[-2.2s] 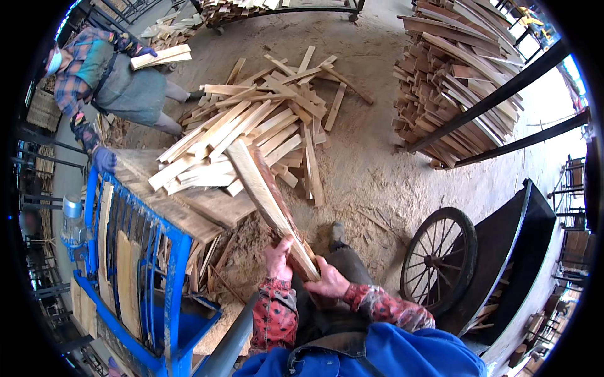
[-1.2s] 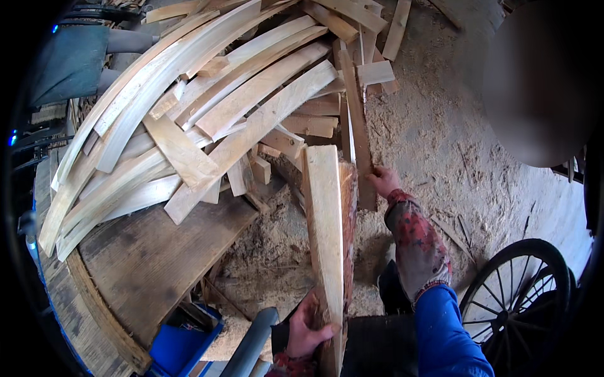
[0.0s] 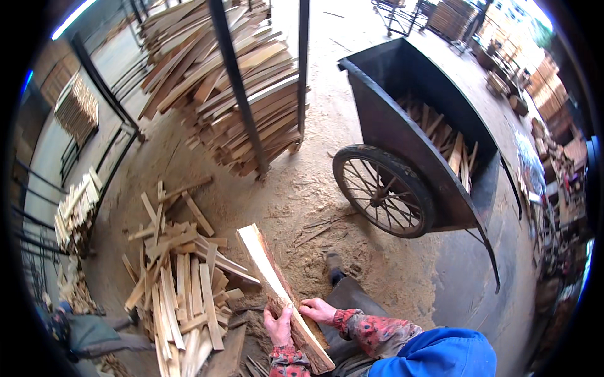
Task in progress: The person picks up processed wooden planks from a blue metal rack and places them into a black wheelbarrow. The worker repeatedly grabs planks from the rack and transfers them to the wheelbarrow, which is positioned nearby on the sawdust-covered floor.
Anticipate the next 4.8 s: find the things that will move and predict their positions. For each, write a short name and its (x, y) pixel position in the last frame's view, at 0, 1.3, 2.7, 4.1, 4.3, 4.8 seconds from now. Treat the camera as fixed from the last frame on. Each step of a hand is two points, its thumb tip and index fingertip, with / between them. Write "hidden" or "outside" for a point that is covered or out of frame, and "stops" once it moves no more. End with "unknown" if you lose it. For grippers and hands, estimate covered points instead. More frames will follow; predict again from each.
long thin brown wood offcut: (187, 188) (187, 188) (187, 188) (180, 194) (181, 199) (180, 219)
left hand: (289, 307)/(275, 300) (294, 289)/(292, 295) (247, 252)/(252, 255) (217, 246)/(213, 249) (213, 237)/(215, 242) (228, 236)/(232, 241)
right hand: (299, 309)/(298, 311) (400, 131)/(402, 126) (290, 152)/(295, 154) (211, 187)/(207, 181) (213, 200)/(212, 195) (206, 213)/(212, 213)

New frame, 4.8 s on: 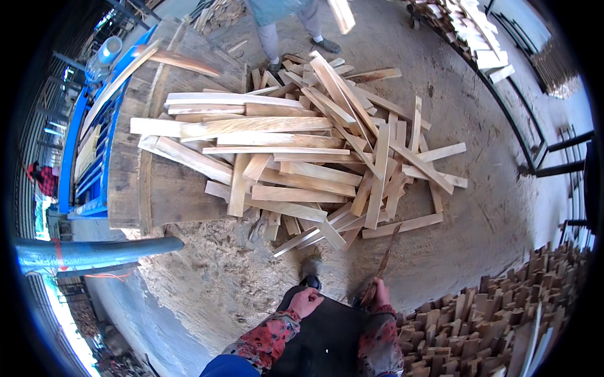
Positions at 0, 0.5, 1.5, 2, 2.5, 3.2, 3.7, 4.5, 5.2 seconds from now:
long thin brown wood offcut: (385, 261) (342, 274) (156, 316) (119, 314) (67, 262) (63, 224) (66, 215) (63, 210) (54, 204)
tan bark-edged wood strip: hidden hidden (99, 155) (99, 155) (99, 155) (99, 155) (85, 161) (81, 158) (90, 206)
left hand: (322, 299)/(317, 294) (305, 316)/(300, 309) (226, 328)/(234, 326) (145, 319)/(153, 312) (92, 258)/(96, 254) (83, 219)/(87, 216) (83, 210)/(86, 206) (80, 206)/(83, 203) (71, 206)/(77, 194)
right hand: (376, 279)/(370, 284) (355, 309)/(355, 312) outside/(235, 357) (155, 352)/(156, 333) (104, 264)/(104, 248) (100, 147)/(109, 137) (72, 147)/(79, 141) (68, 142)/(74, 138) (80, 199)/(86, 195)

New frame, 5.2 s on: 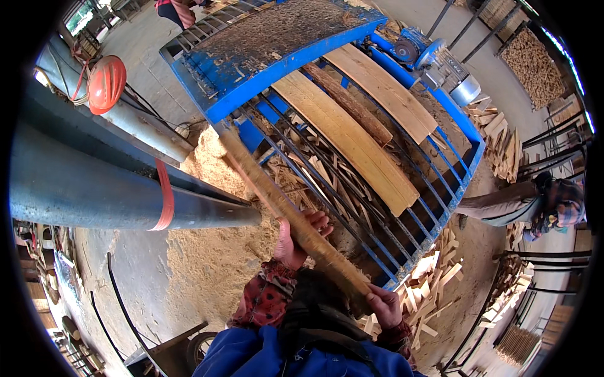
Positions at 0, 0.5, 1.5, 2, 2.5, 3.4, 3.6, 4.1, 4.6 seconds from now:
long thin brown wood offcut: (296, 231) (290, 226) (291, 225) (309, 259) (299, 262) (187, 309) (183, 316) (178, 360) outside
tan bark-edged wood strip: (294, 219) (285, 220) (282, 216) (294, 237) (289, 246) (188, 286) (183, 284) (179, 333) outside
reddish-brown bark slab: (349, 104) (349, 104) (399, 138) (316, 233) (301, 257) (180, 315) (169, 318) (171, 355) outside
left hand: (286, 213)/(313, 211) (304, 230)/(307, 224) (306, 230)/(308, 227) (303, 243)/(317, 239) (315, 267)/(320, 250) (221, 346)/(224, 322) (211, 352)/(211, 330) (191, 367)/(191, 357) outside
right hand: (368, 297)/(365, 285) (399, 163)/(410, 149) (475, 212)/(473, 207) (385, 286)/(384, 284) (359, 321)/(368, 312) (265, 366)/(260, 344) (260, 362)/(253, 347) (223, 366)/(217, 349) (262, 325)/(257, 319)

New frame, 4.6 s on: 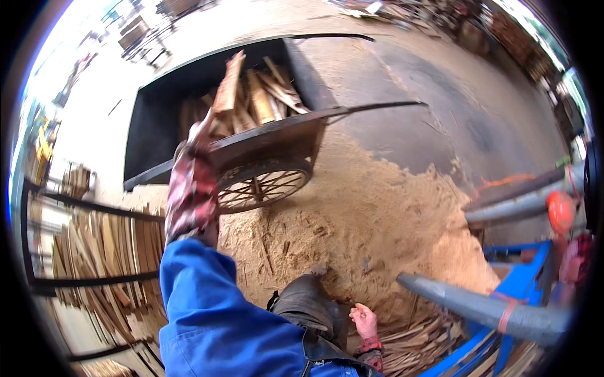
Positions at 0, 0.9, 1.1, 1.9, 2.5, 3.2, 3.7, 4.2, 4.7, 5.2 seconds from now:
left hand: (209, 113)/(219, 123) (368, 251)/(365, 249) (376, 281)/(374, 280) (388, 345)/(382, 344) (419, 360)/(417, 358) (461, 339)/(450, 341) (467, 337)/(451, 330) stops
right hand: (355, 310)/(359, 304) (356, 347)/(359, 346) (361, 363)/(363, 363) outside outside outside outside outside outside outside

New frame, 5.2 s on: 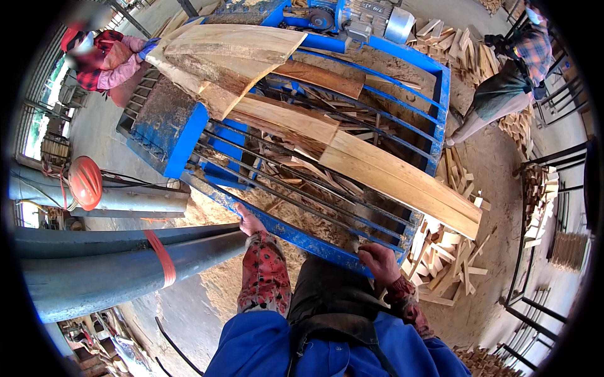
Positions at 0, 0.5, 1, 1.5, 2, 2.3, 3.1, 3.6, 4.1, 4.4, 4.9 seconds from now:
left hand: (237, 201)/(248, 215) (237, 201)/(251, 215) (239, 203)/(253, 213) (237, 201)/(248, 213) (238, 202)/(252, 213) (238, 204)/(255, 213) (240, 203)/(256, 213) (239, 202)/(254, 211) (241, 199)/(255, 207) (244, 198)/(259, 204) (258, 221)/(268, 223)
right hand: (362, 254)/(361, 253) (341, 234)/(342, 229) (333, 217)/(334, 212) (339, 251)/(341, 248) (353, 220)/(354, 216) (340, 175)/(342, 167) (390, 212)/(394, 212) (342, 256)/(344, 249) (342, 259)/(343, 251) (347, 267)/(348, 262) (318, 293)/(321, 288)

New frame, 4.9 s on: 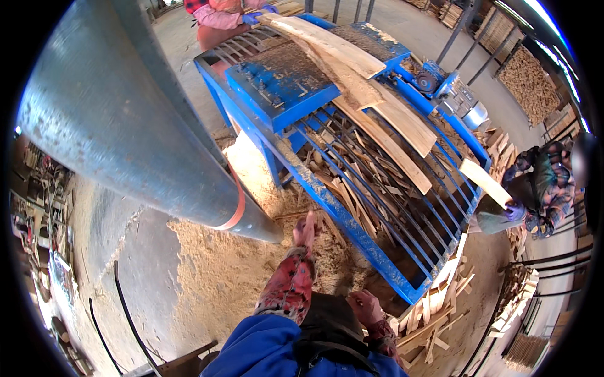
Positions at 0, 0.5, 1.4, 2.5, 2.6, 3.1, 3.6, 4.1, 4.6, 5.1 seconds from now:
wide dark brown bark slab: hidden hidden hidden (404, 132) (404, 132) (404, 132) (404, 132) (408, 133) (439, 134) (430, 204)
left hand: (310, 215)/(313, 221) (274, 315)/(275, 320) (287, 289)/(285, 294) (285, 295)/(284, 300) (283, 293)/(281, 297) (282, 285)/(279, 290) (308, 293)/(308, 298) (297, 308)/(295, 312) (302, 302)/(301, 305) (378, 256)/(382, 248)
right hand: (349, 300)/(351, 296) (346, 302)/(348, 299) (348, 301)/(350, 297) (350, 300)/(351, 297) (348, 300)/(349, 298) (366, 294)/(367, 290) (459, 221)/(458, 217) (434, 168)/(443, 163) (471, 152)/(466, 153) (470, 267)/(456, 263)

